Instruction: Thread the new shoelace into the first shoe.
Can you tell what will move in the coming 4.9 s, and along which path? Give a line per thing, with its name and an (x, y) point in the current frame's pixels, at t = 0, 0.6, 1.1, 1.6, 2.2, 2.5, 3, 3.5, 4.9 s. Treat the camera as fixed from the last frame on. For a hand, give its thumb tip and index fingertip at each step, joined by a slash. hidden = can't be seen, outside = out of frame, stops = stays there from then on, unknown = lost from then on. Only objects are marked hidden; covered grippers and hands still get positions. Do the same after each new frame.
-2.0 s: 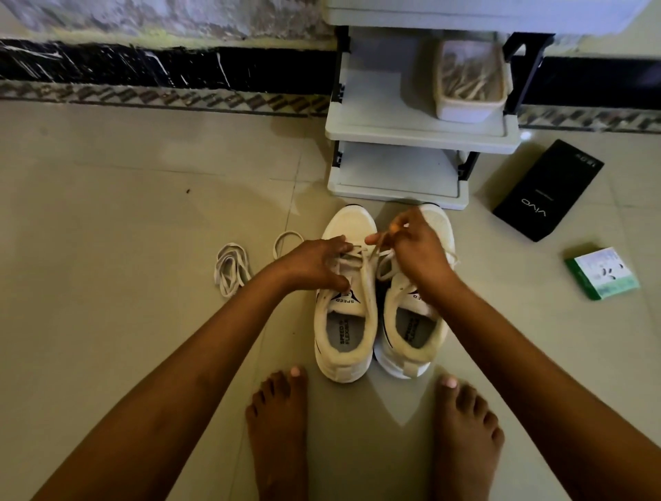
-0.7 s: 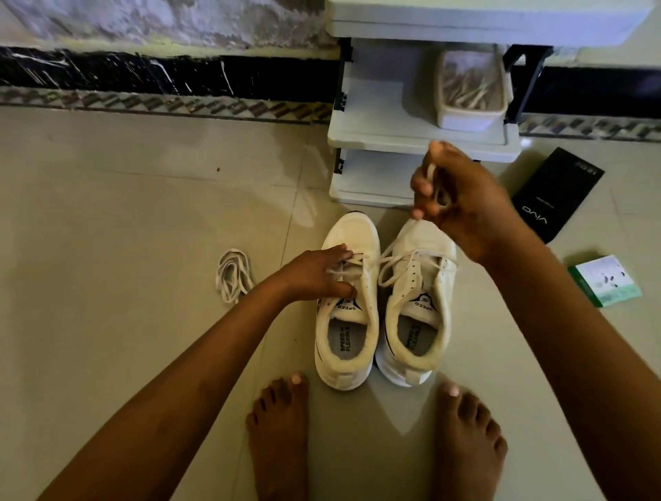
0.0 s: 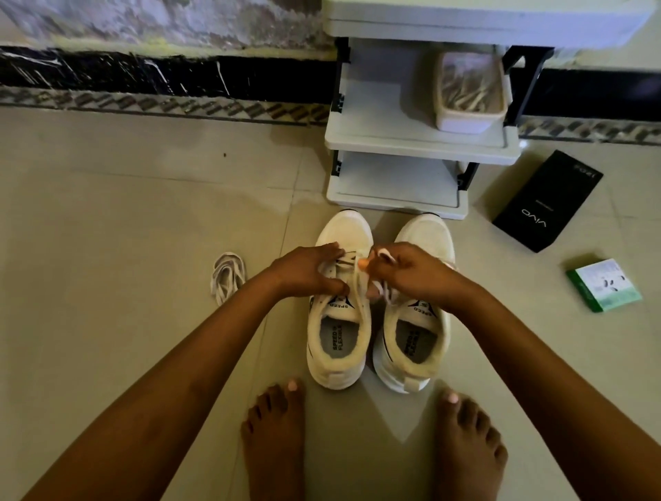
white flat shoelace: (372, 263) (346, 260) (356, 248) (356, 237) (340, 254) (336, 251) (337, 257) (335, 265) (317, 261)
left hand: (347, 287)/(343, 243) (336, 258)/(336, 237) (353, 219)/(372, 231) (264, 222)/(274, 235) (326, 239)/(333, 232) (318, 241)/(332, 230) (330, 246)/(328, 232) (309, 279)/(328, 270) (257, 173)/(264, 174)
right hand: (359, 259)/(361, 276) (360, 238)/(365, 253) (376, 165)/(355, 155) (414, 197)/(412, 210) (339, 242)/(328, 238) (330, 247)/(323, 233) (339, 245)/(337, 251) (337, 271)/(337, 276) (325, 282)/(340, 247)

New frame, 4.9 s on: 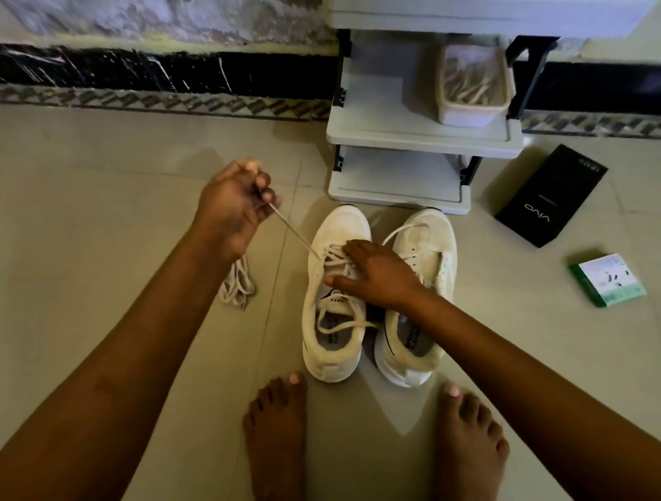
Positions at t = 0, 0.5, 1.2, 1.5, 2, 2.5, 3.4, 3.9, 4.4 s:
white flat shoelace: (318, 255) (314, 253) (314, 250) (331, 262) (316, 256) (336, 260) (345, 263) (353, 263) (340, 262)
left hand: (258, 167)/(265, 168) (244, 164)/(244, 178) (261, 196)/(263, 197) (321, 253)/(314, 249) (287, 233)/(290, 232) (317, 249)/(327, 254) (344, 266)/(346, 257) (349, 268)/(354, 260) (327, 258)/(333, 254)
right hand: (327, 276)/(342, 241) (327, 288)/(341, 242) (327, 289)/(343, 243) (327, 289)/(342, 243) (327, 285)/(341, 240) (326, 291)/(354, 231) (343, 255)/(345, 265) (362, 250)/(360, 261) (336, 277)/(354, 274)

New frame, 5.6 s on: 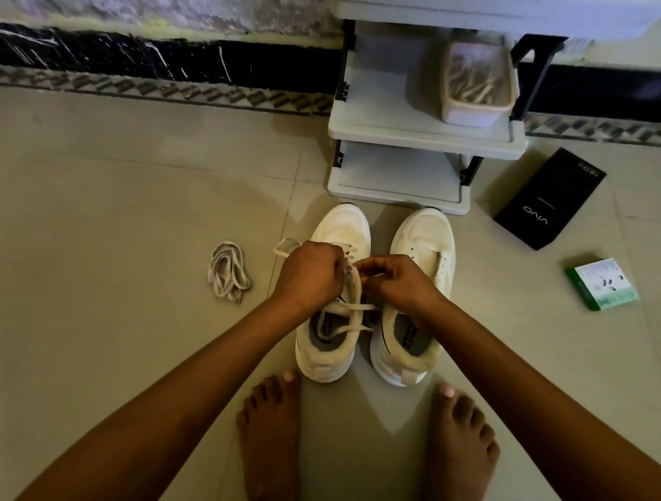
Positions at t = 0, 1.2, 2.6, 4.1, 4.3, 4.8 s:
white flat shoelace: (348, 263) (364, 255) (355, 259) (348, 225) (348, 234) (355, 255)
left hand: (340, 259)/(343, 259) (349, 290)/(342, 244) (343, 294)/(337, 242) (338, 160)/(358, 134) (329, 141)/(344, 127) (280, 131)/(282, 119)
right hand: (358, 278)/(348, 267) (401, 169)/(394, 179) (359, 240)/(365, 236) (333, 227)/(327, 243) (322, 245)/(315, 269) (353, 251)/(343, 304)

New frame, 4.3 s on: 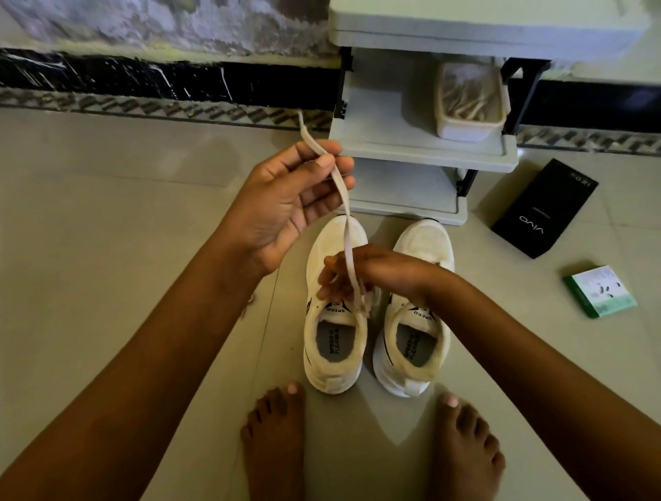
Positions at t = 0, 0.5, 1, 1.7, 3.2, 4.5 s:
white flat shoelace: (349, 248) (356, 268) (380, 227) (389, 233) (404, 251) (388, 255)
left hand: (330, 161)/(343, 148) (282, 151)/(284, 140) (266, 157)/(267, 147) (269, 177)/(273, 167) (264, 170)/(265, 162) (331, 229)/(341, 226)
right hand: (324, 259)/(317, 281) (354, 264)/(345, 316) (403, 220)/(408, 244) (423, 250)/(433, 253) (472, 279)/(492, 295) (412, 260)/(413, 280)

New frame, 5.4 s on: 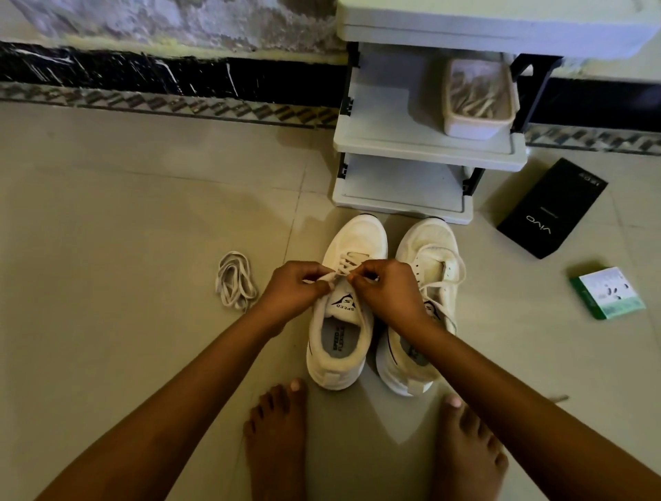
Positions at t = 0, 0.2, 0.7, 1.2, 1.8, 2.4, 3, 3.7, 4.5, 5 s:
white flat shoelace: (349, 272) (348, 268) (345, 271) (346, 268) (336, 270) (327, 265) (341, 267) (344, 272) (332, 265) (348, 270)
left hand: (331, 283)/(337, 274) (324, 282)/(335, 275) (326, 279)/(336, 271) (328, 270)/(338, 271) (302, 218)/(314, 223) (277, 199)/(286, 207) (328, 242)/(328, 251) (338, 267)/(330, 242) (295, 235)/(309, 226) (332, 261)/(347, 260)
right hand: (351, 273)/(349, 276) (345, 275)/(347, 280) (341, 274)/(342, 273) (338, 277)/(335, 274) (337, 286)/(351, 256) (337, 302)/(353, 258) (338, 303)/(354, 260) (337, 306)/(355, 262) (337, 296)/(361, 259) (356, 288)/(362, 286)

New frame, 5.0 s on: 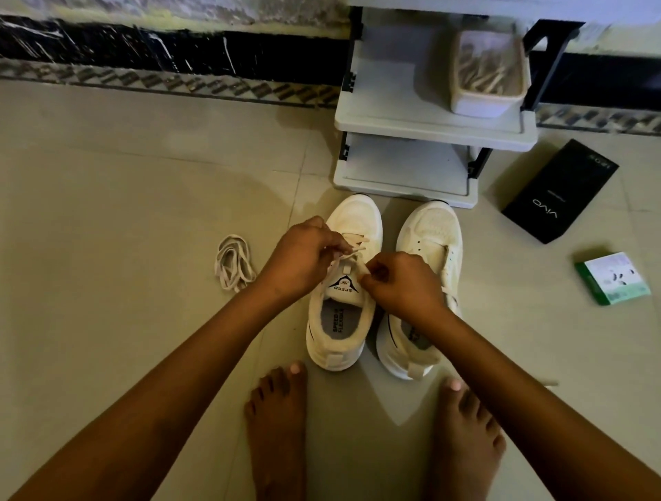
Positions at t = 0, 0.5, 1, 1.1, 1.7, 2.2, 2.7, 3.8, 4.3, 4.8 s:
white flat shoelace: (349, 254) (359, 256) (361, 251) (361, 251) (362, 253) (365, 262) (375, 263) (375, 264) (364, 261) (371, 224)
left hand: (332, 245)/(348, 244) (352, 260)/(351, 248) (357, 258)/(353, 253) (357, 259)/(354, 253) (343, 281)/(347, 239) (345, 293)/(343, 235) (348, 295)/(344, 239) (347, 296)/(345, 242) (342, 289)/(340, 234) (378, 224)/(395, 241)
right hand: (357, 272)/(363, 270) (364, 271)/(366, 263) (378, 275)/(359, 266) (380, 277)/(359, 267) (377, 253)/(372, 250) (377, 264)/(374, 255) (397, 201)/(391, 217) (377, 297)/(388, 309) (376, 247)/(370, 233) (404, 145)/(382, 136)

